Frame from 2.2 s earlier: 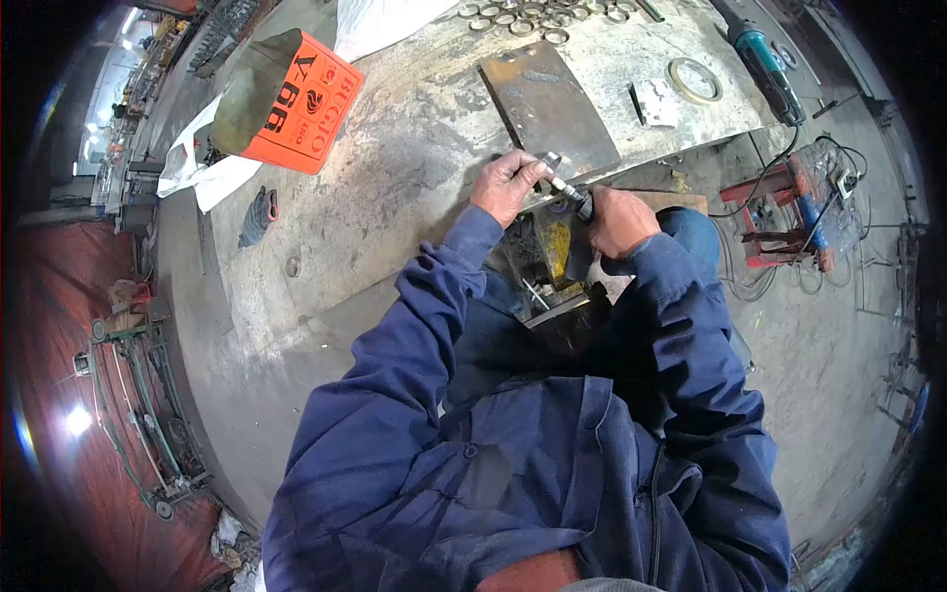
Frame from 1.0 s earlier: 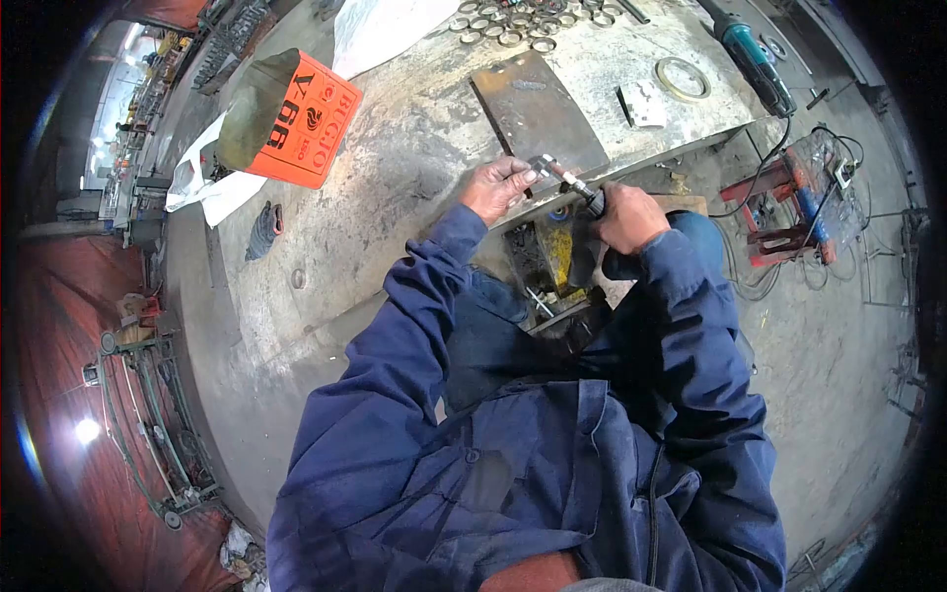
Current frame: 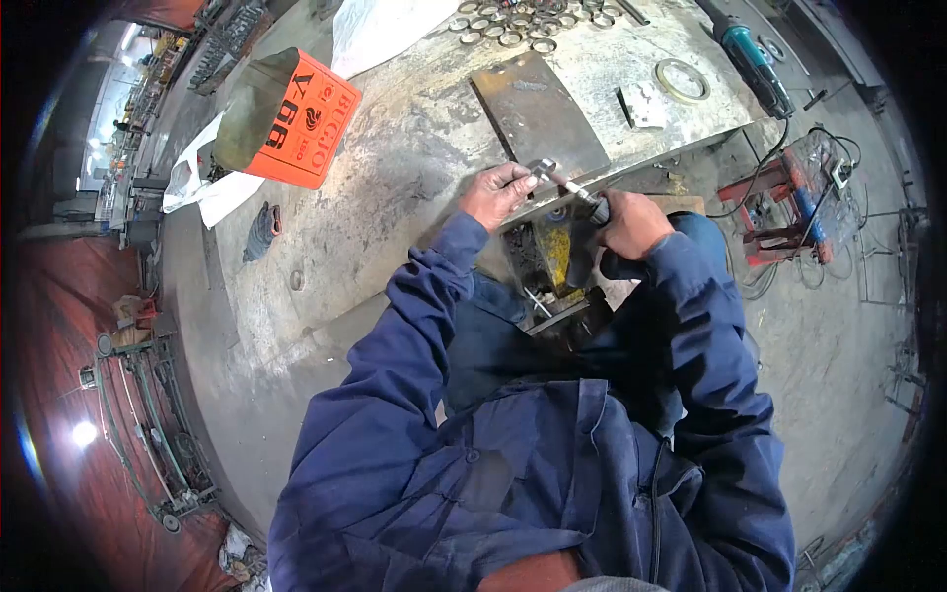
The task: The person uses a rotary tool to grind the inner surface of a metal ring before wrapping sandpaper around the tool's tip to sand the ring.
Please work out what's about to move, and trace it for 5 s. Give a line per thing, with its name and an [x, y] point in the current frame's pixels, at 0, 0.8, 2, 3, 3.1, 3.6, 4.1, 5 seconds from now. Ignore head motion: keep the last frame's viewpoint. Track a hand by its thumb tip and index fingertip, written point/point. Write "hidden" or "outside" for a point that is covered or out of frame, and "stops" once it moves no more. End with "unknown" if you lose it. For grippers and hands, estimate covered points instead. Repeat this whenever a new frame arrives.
left hand: [532, 180]/[535, 190] [547, 167]/[546, 177] [546, 177]/[545, 182] [538, 172]/[539, 179] [543, 169]/[541, 181] [543, 163]/[549, 170] [544, 168]/[544, 176] [546, 169]/[543, 177]

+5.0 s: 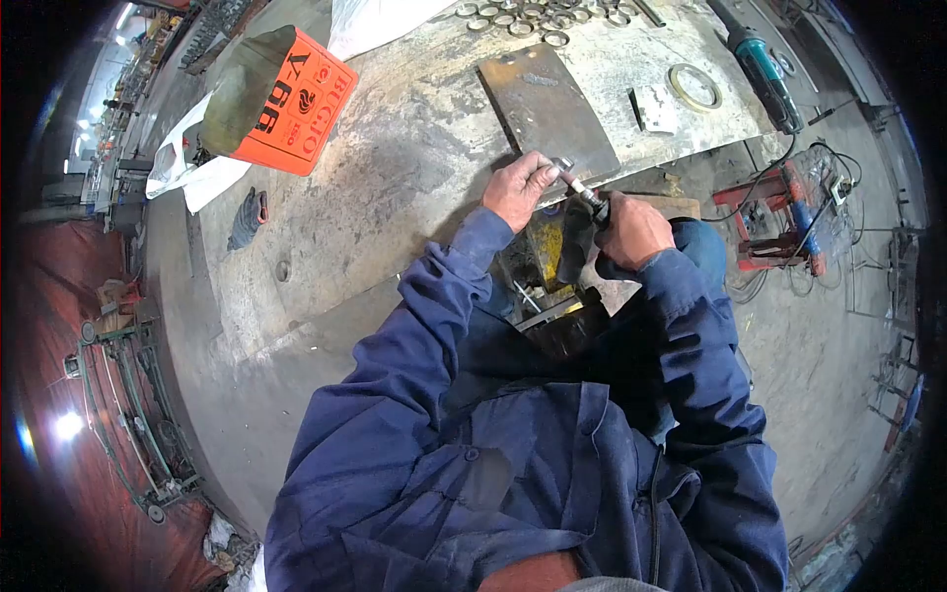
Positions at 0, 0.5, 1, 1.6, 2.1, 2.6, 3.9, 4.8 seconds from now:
black rotary grinder with silver nose: [601, 210] [602, 209] [599, 216] [601, 209] [600, 213] [596, 216] [592, 206] [632, 213]
left hand: [556, 170]/[551, 177] [557, 170]/[553, 175] [557, 173]/[551, 179] [558, 173]/[553, 177] [558, 177]/[552, 181] [556, 180]/[552, 182] [562, 169]/[554, 175] [559, 168]/[557, 156]
right hand: [607, 236]/[614, 214] [609, 233]/[616, 213] [604, 238]/[615, 220] [606, 234]/[616, 213] [602, 237]/[613, 215] [604, 233]/[608, 217] [605, 230]/[610, 216] [629, 237]/[641, 218]

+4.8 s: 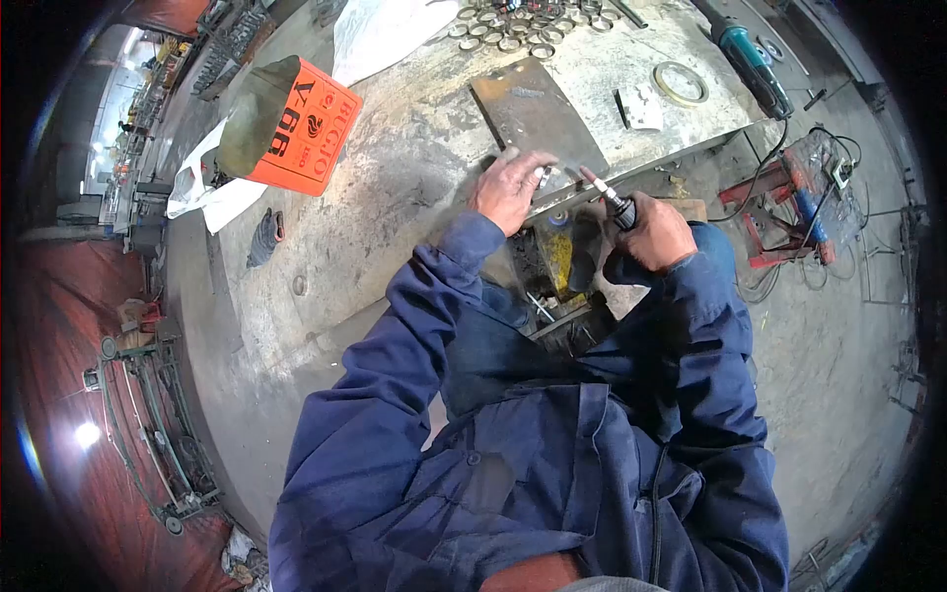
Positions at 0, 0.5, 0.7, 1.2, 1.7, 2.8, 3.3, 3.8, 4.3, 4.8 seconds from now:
black rotary grinder with silver nose: [623, 212] [623, 217] [611, 218] [589, 207] [588, 212] [601, 215] [589, 210] [583, 213] [600, 219] [585, 214]
left hand: [545, 173]/[544, 162] [556, 166]/[544, 172] [558, 160]/[549, 172] [552, 171]/[554, 181] [547, 174]/[552, 186] [544, 168]/[550, 178] [544, 170]/[550, 182] [536, 174]/[543, 188] [543, 169]/[547, 181] [540, 181]/[548, 192]
right hand: [621, 235]/[632, 216] [621, 240]/[633, 222] [614, 241]/[623, 224] [597, 234]/[607, 216] [594, 235]/[602, 213] [609, 239]/[614, 218] [593, 229]/[606, 213] [592, 232]/[601, 219] [602, 241]/[613, 218] [592, 236]/[602, 214]

